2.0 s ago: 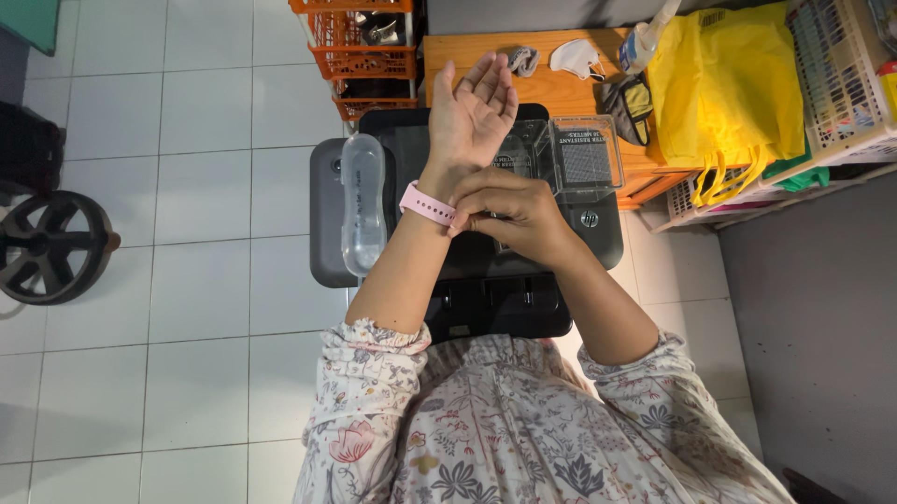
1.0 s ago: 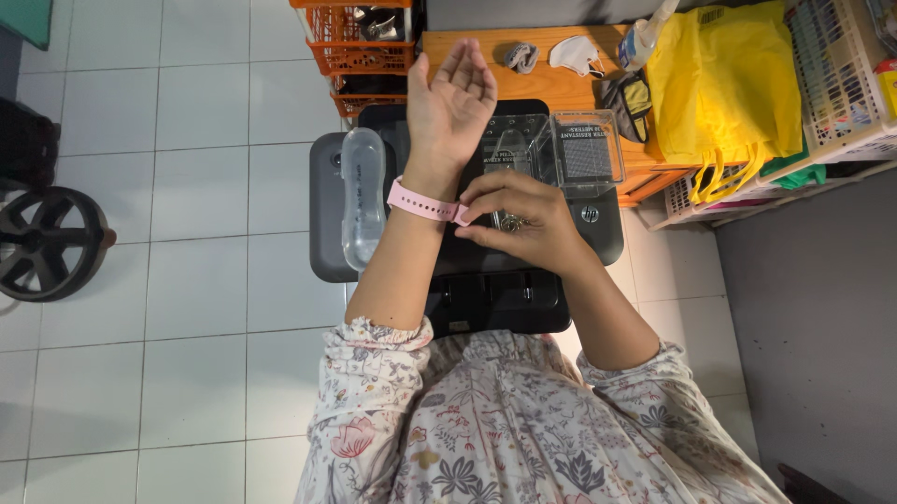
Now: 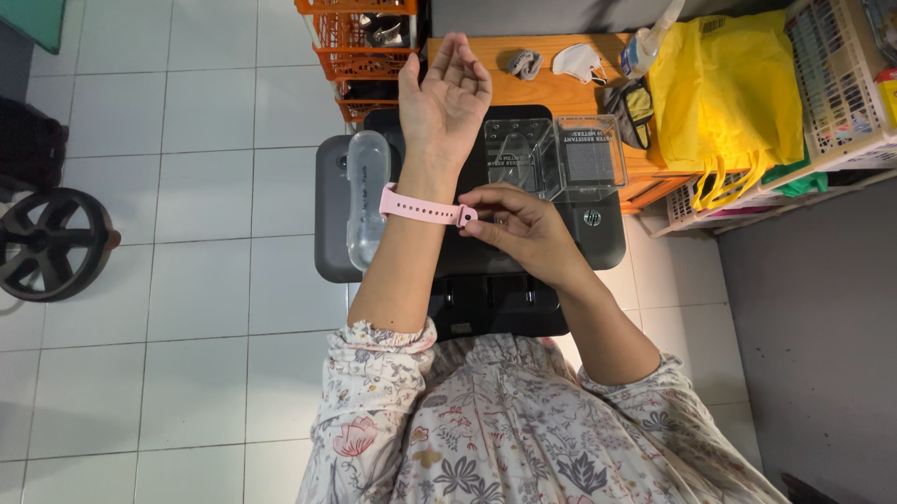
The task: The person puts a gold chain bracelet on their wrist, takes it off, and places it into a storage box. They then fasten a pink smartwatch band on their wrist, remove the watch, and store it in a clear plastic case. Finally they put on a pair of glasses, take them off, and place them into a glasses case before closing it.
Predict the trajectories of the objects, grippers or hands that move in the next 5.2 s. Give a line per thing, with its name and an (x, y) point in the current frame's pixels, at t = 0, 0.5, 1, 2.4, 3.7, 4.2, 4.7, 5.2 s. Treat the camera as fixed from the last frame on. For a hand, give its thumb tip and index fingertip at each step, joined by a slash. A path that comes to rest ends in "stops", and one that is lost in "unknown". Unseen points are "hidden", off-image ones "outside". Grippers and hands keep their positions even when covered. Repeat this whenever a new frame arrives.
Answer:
pink smartwatch: (419, 209) (420, 210) (423, 210) (427, 218) (450, 199) (449, 212) (457, 214) (466, 182)
left hand: (413, 53)/(452, 36) (415, 53)/(455, 37) (417, 55)/(457, 37) (424, 62)/(462, 49) (508, 161)/(524, 132) (492, 218)/(514, 141) (508, 220)/(514, 198) (530, 234)/(508, 245)
right hand: (474, 226)/(462, 201) (474, 228)/(471, 201) (479, 226)/(475, 204) (477, 228)/(476, 216) (494, 212)/(491, 203) (493, 215)/(488, 207) (510, 203)/(499, 194) (509, 188)/(507, 157)

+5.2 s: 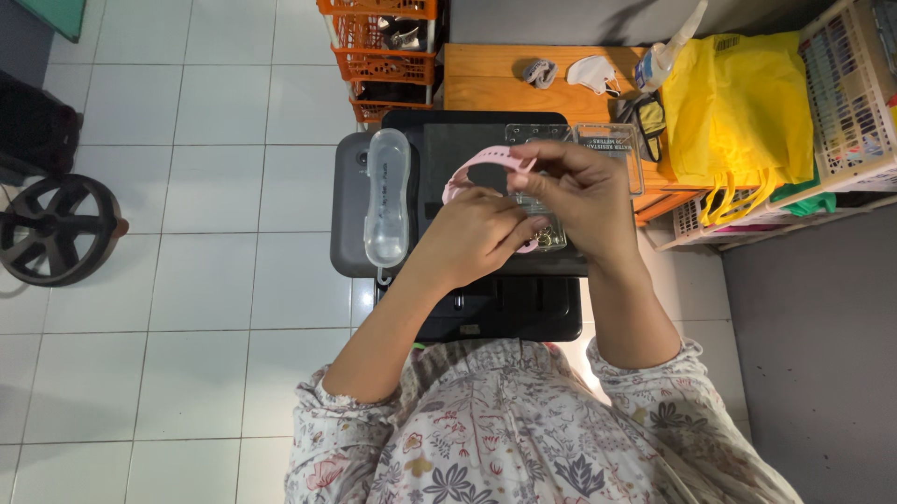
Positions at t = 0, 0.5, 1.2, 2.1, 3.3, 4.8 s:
pink smartwatch: (476, 171) (486, 179) (444, 199) (468, 201) (475, 193) (465, 161)
left hand: (538, 226)/(515, 236) (500, 211)/(498, 243) (398, 138)/(437, 141) (438, 211)/(432, 175) (448, 204)/(446, 188) (440, 212)/(444, 159)
right hand: (519, 178)/(519, 148) (509, 148)/(514, 128) (475, 233)/(473, 191) (492, 210)/(496, 180) (497, 203)/(506, 185) (485, 209)/(489, 181)

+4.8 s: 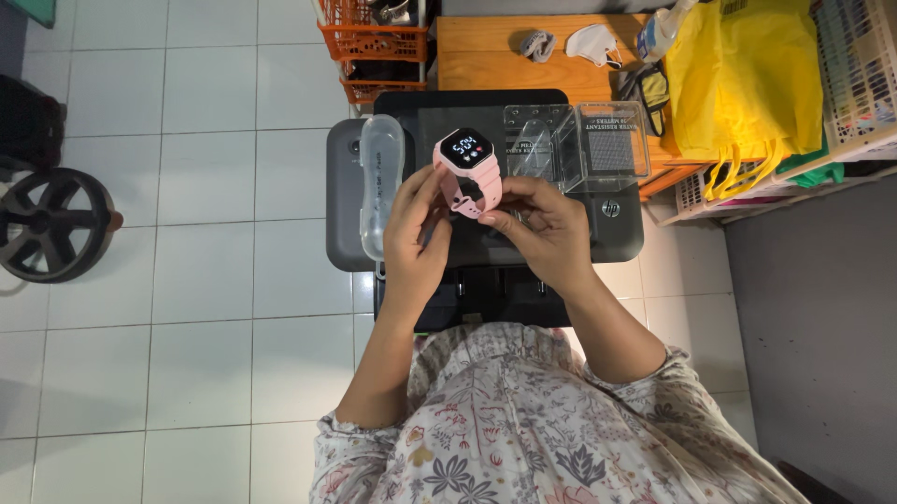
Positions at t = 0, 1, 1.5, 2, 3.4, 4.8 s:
pink smartwatch: (467, 168) (485, 164) (467, 159) (457, 155) (471, 163) (483, 174)
left hand: (441, 219)/(444, 167) (472, 221)/(461, 179) (460, 216)/(448, 182) (461, 216)/(459, 200) (484, 224)/(467, 200) (474, 228)/(468, 198)
right hand: (488, 217)/(492, 189) (499, 203)/(511, 179) (490, 212)/(509, 173) (475, 218)/(474, 204) (483, 213)/(487, 206) (495, 210)/(502, 206)

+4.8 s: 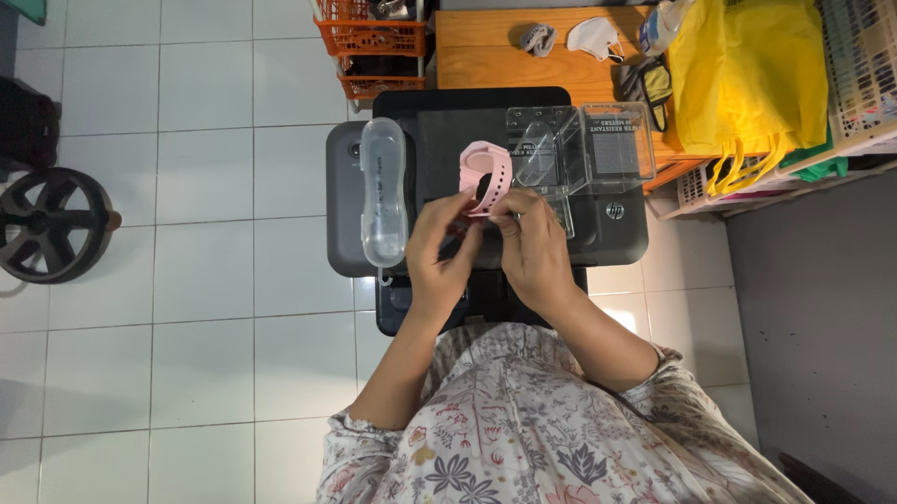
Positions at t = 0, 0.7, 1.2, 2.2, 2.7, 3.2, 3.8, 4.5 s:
pink smartwatch: (485, 174) (474, 190) (470, 200) (464, 219) (473, 207) (471, 211) (476, 214) (502, 216)
left hand: (475, 228)/(469, 199) (482, 236)/(485, 217) (480, 241)/(473, 230) (480, 257)/(473, 248) (476, 242)/(473, 231) (476, 248)/(475, 239) (480, 251)/(476, 241) (479, 239)/(486, 227)
right hand: (497, 211)/(504, 206) (503, 224)/(510, 217) (492, 236)/(507, 228) (494, 252)/(505, 243) (487, 246)/(499, 241) (487, 249)/(499, 242) (493, 248)/(525, 239) (534, 227)/(545, 197)

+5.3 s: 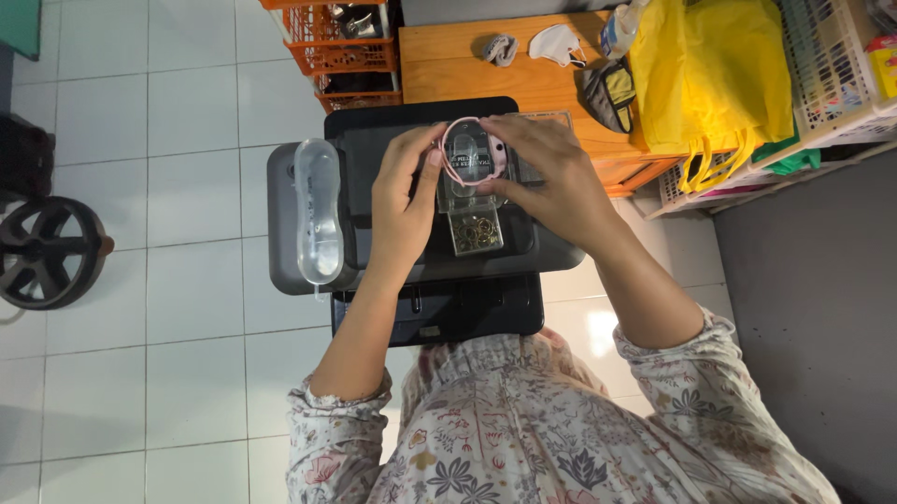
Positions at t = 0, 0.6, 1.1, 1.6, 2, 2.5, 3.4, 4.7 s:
pink smartwatch: (472, 151) (467, 141) (473, 132) (474, 130) (472, 133) (473, 134) (470, 138) (467, 146)
left hand: (440, 153)/(443, 129) (466, 182)/(449, 131) (471, 184)/(454, 131) (456, 160)/(465, 120) (450, 154)/(468, 119) (460, 146)/(469, 125) (453, 174)/(455, 140) (461, 184)/(448, 178)
right hand: (484, 194)/(488, 123) (475, 188)/(479, 126) (479, 186)/(482, 126) (478, 182)/(486, 122) (476, 185)/(483, 121) (477, 184)/(488, 123) (476, 192)/(486, 131) (492, 188)/(490, 154)

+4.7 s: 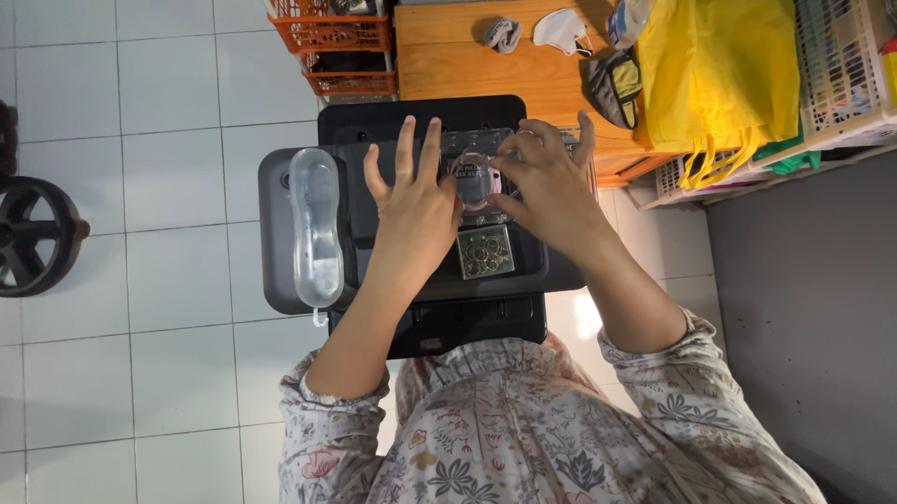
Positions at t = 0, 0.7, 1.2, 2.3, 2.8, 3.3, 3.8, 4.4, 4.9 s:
pink smartwatch: (474, 182) (475, 191) (463, 205) (483, 225) stops
clear plastic watch case lid: hidden (554, 175) (544, 184) (525, 163) (494, 170) (500, 169) (499, 174) (499, 181) (498, 183)
left hand: (461, 201)/(447, 195) (462, 201)/(454, 194) (483, 229)/(477, 216) (474, 236)/(463, 212) (450, 229)/(443, 185) (453, 235)/(452, 185) (452, 236)/(453, 189) (457, 236)/(456, 188) (461, 236)/(459, 191)
right hand: (494, 205)/(492, 169) (536, 234)/(535, 134) (536, 231)/(556, 120) (521, 220)/(554, 82) (500, 227)/(517, 92) (504, 225)/(522, 98) (503, 228)/(519, 106) (500, 239)/(514, 121) (501, 241)/(514, 127)

